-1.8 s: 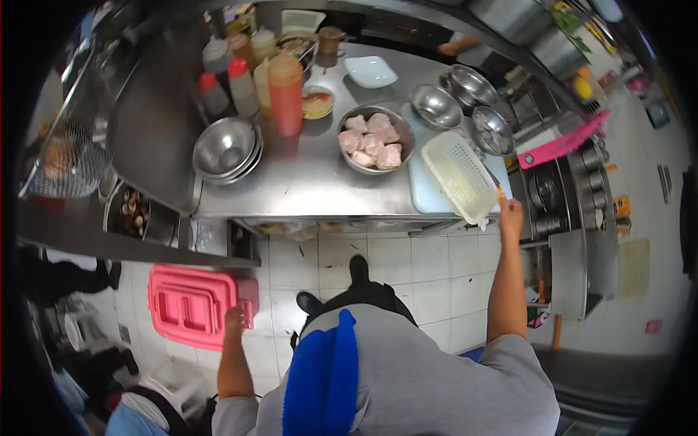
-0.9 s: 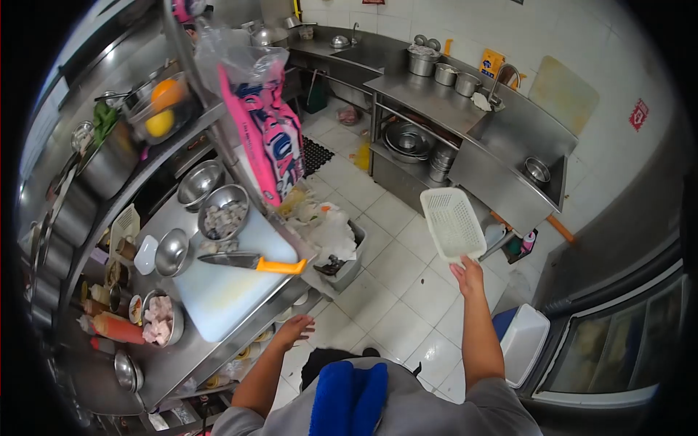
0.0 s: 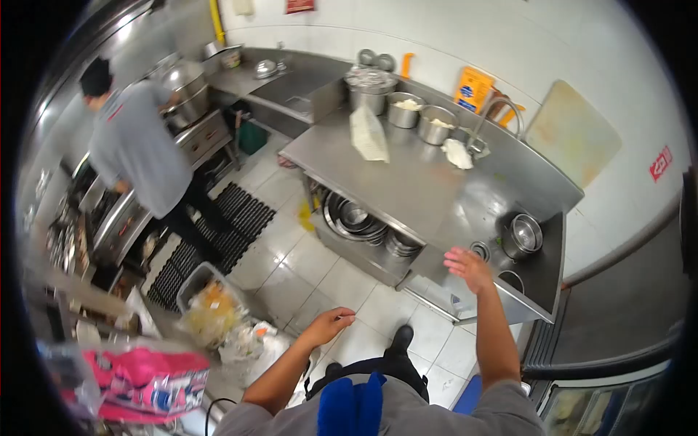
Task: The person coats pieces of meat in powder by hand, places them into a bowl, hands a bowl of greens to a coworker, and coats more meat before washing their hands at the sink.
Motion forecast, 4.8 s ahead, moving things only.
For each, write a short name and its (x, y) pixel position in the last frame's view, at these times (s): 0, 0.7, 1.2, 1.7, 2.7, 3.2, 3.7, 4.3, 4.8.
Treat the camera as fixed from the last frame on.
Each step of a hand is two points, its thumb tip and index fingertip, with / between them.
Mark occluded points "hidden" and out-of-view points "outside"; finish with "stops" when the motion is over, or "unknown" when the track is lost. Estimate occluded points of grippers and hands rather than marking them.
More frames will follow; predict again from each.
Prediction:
white plastic basket: (369, 134) (369, 134) (352, 123) (348, 124) (348, 124) (348, 124) hidden hidden hidden
left hand: (353, 320)/(354, 316) (405, 155)/(399, 150) (371, 145)/(362, 144) (514, 169)/(511, 169) (408, 256)/(402, 259) outside outside outside outside
right hand: (461, 251)/(454, 250) (487, 150)/(482, 154) (503, 168)/(504, 172) (511, 162)/(500, 163) (439, 153)/(433, 153) (377, 156)/(369, 152) (302, 344)/(295, 336) outside outside

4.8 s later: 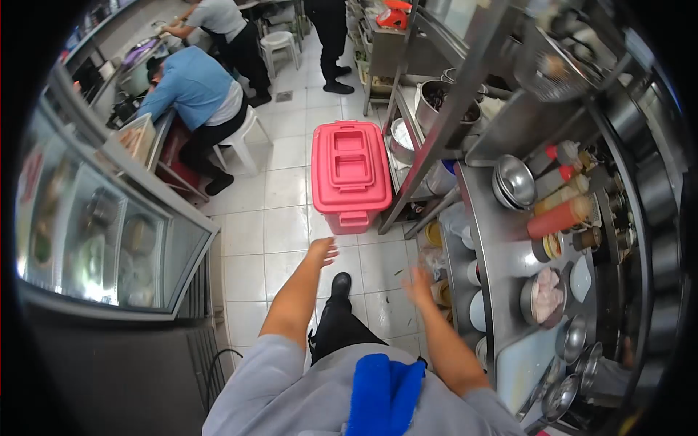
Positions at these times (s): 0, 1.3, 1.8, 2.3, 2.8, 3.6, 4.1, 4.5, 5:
steel pot of white powder: (402, 137) (401, 136) (404, 116) (371, 153) (456, 246) (536, 294) stops
piece of meat: hidden hidden hidden hidden hidden (567, 306) (562, 295) (547, 292) hidden
left hand: (333, 238)/(334, 242) (396, 138)/(396, 145) (388, 134)/(388, 137) (338, 147)/(335, 149) (414, 234)/(412, 240) (508, 281)/(502, 286) (515, 283)/(507, 292) (514, 284)/(505, 293) (513, 285)/(501, 293)
right hand: (403, 282)/(412, 269) (409, 296)/(408, 300) (405, 324)/(405, 324) (537, 332)/(532, 328) (550, 318)/(547, 319) (550, 308)/(561, 309) (545, 305)/(555, 289) (527, 306)/(541, 288) (526, 307)/(539, 291)

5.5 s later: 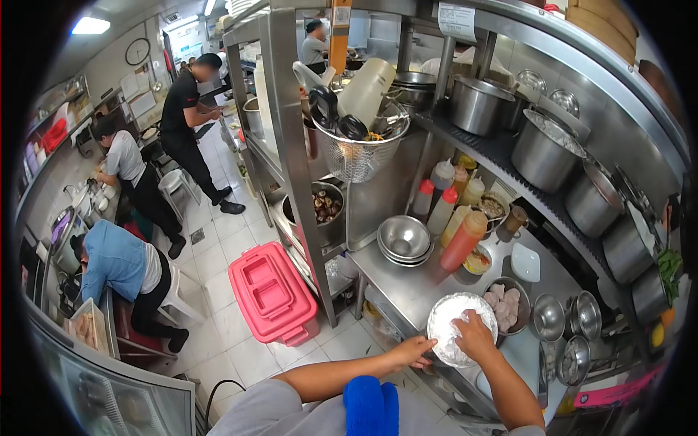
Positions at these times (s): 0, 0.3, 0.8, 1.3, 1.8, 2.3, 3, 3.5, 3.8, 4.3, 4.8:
piece of meat: hidden hidden hidden hidden (483, 333) (548, 316) (532, 348) stops
piece of meat: hidden hidden hidden hidden hidden hidden hidden (498, 311) (470, 329) stops
left hand: (436, 340)/(433, 347) (436, 339)/(432, 347) (435, 339)/(433, 346) (438, 342)/(436, 345) (445, 353)/(436, 358) (438, 329)/(430, 334) (436, 330)/(430, 333) (444, 344)/(431, 333) stops
right hand: (456, 336)/(455, 322) (456, 337)/(454, 318) (455, 340)/(456, 319) (467, 340)/(466, 321) (470, 341)/(475, 323) (541, 317)/(554, 309) (528, 316)/(536, 303) (495, 319)/(502, 304) (467, 334)/(473, 318) (465, 342)/(465, 326) (466, 339)/(468, 321)

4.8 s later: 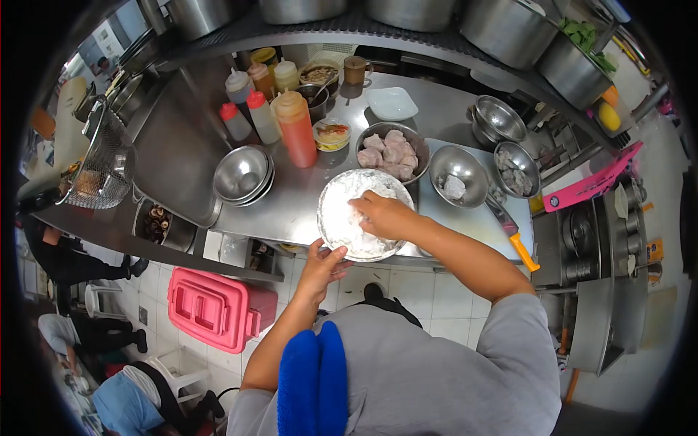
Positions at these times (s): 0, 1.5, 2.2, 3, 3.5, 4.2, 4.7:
piece of meat: (359, 215) (392, 178) hidden hidden hidden (462, 174) (462, 174)
right hand: (366, 227)/(354, 208) (397, 194)/(396, 170) (402, 159)/(399, 147) (400, 163)/(394, 148) (374, 213)/(362, 194) (370, 225)/(359, 204) (371, 228)/(357, 210)

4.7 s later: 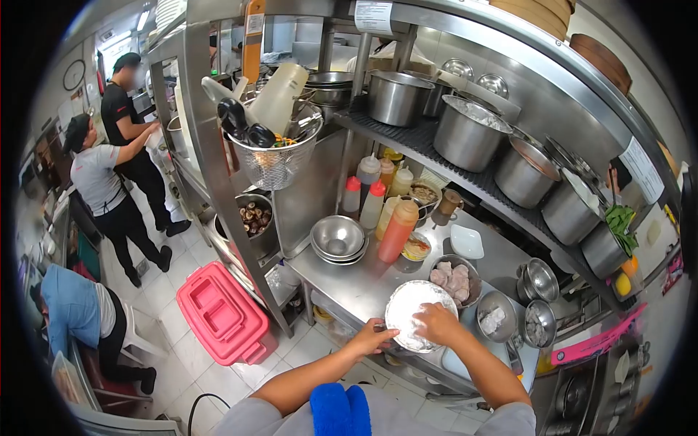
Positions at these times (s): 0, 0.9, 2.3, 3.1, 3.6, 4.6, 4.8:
piece of meat: (420, 324) (473, 296) (489, 333) stops
right hand: (424, 326)/(420, 310) (476, 303)/(479, 289) (428, 329)/(426, 313) (422, 329)/(421, 310) (427, 330)/(426, 313) (425, 326)/(419, 308) (426, 327)/(419, 308)

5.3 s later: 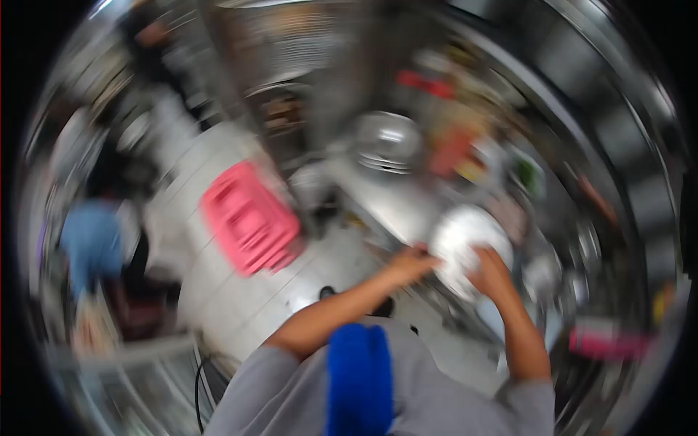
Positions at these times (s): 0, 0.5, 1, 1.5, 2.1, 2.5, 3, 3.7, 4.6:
piece of meat: hidden (537, 224) (556, 251) hidden hidden hidden hidden hidden hidden
piece of meat: hidden hidden hidden hidden (493, 243) (471, 265) (471, 265) (462, 258) (468, 254)
piece of meat: hidden hidden (507, 212) (507, 212) (507, 212) (495, 206) (474, 231) hidden hidden
right hand: (472, 272)/(473, 249) (535, 233)/(541, 219) (548, 258)/(555, 245) (507, 228)/(512, 207) (499, 254)/(502, 228) (490, 215)/(497, 199) (487, 239)/(499, 218) (458, 272)/(467, 237) (468, 262)/(474, 236)

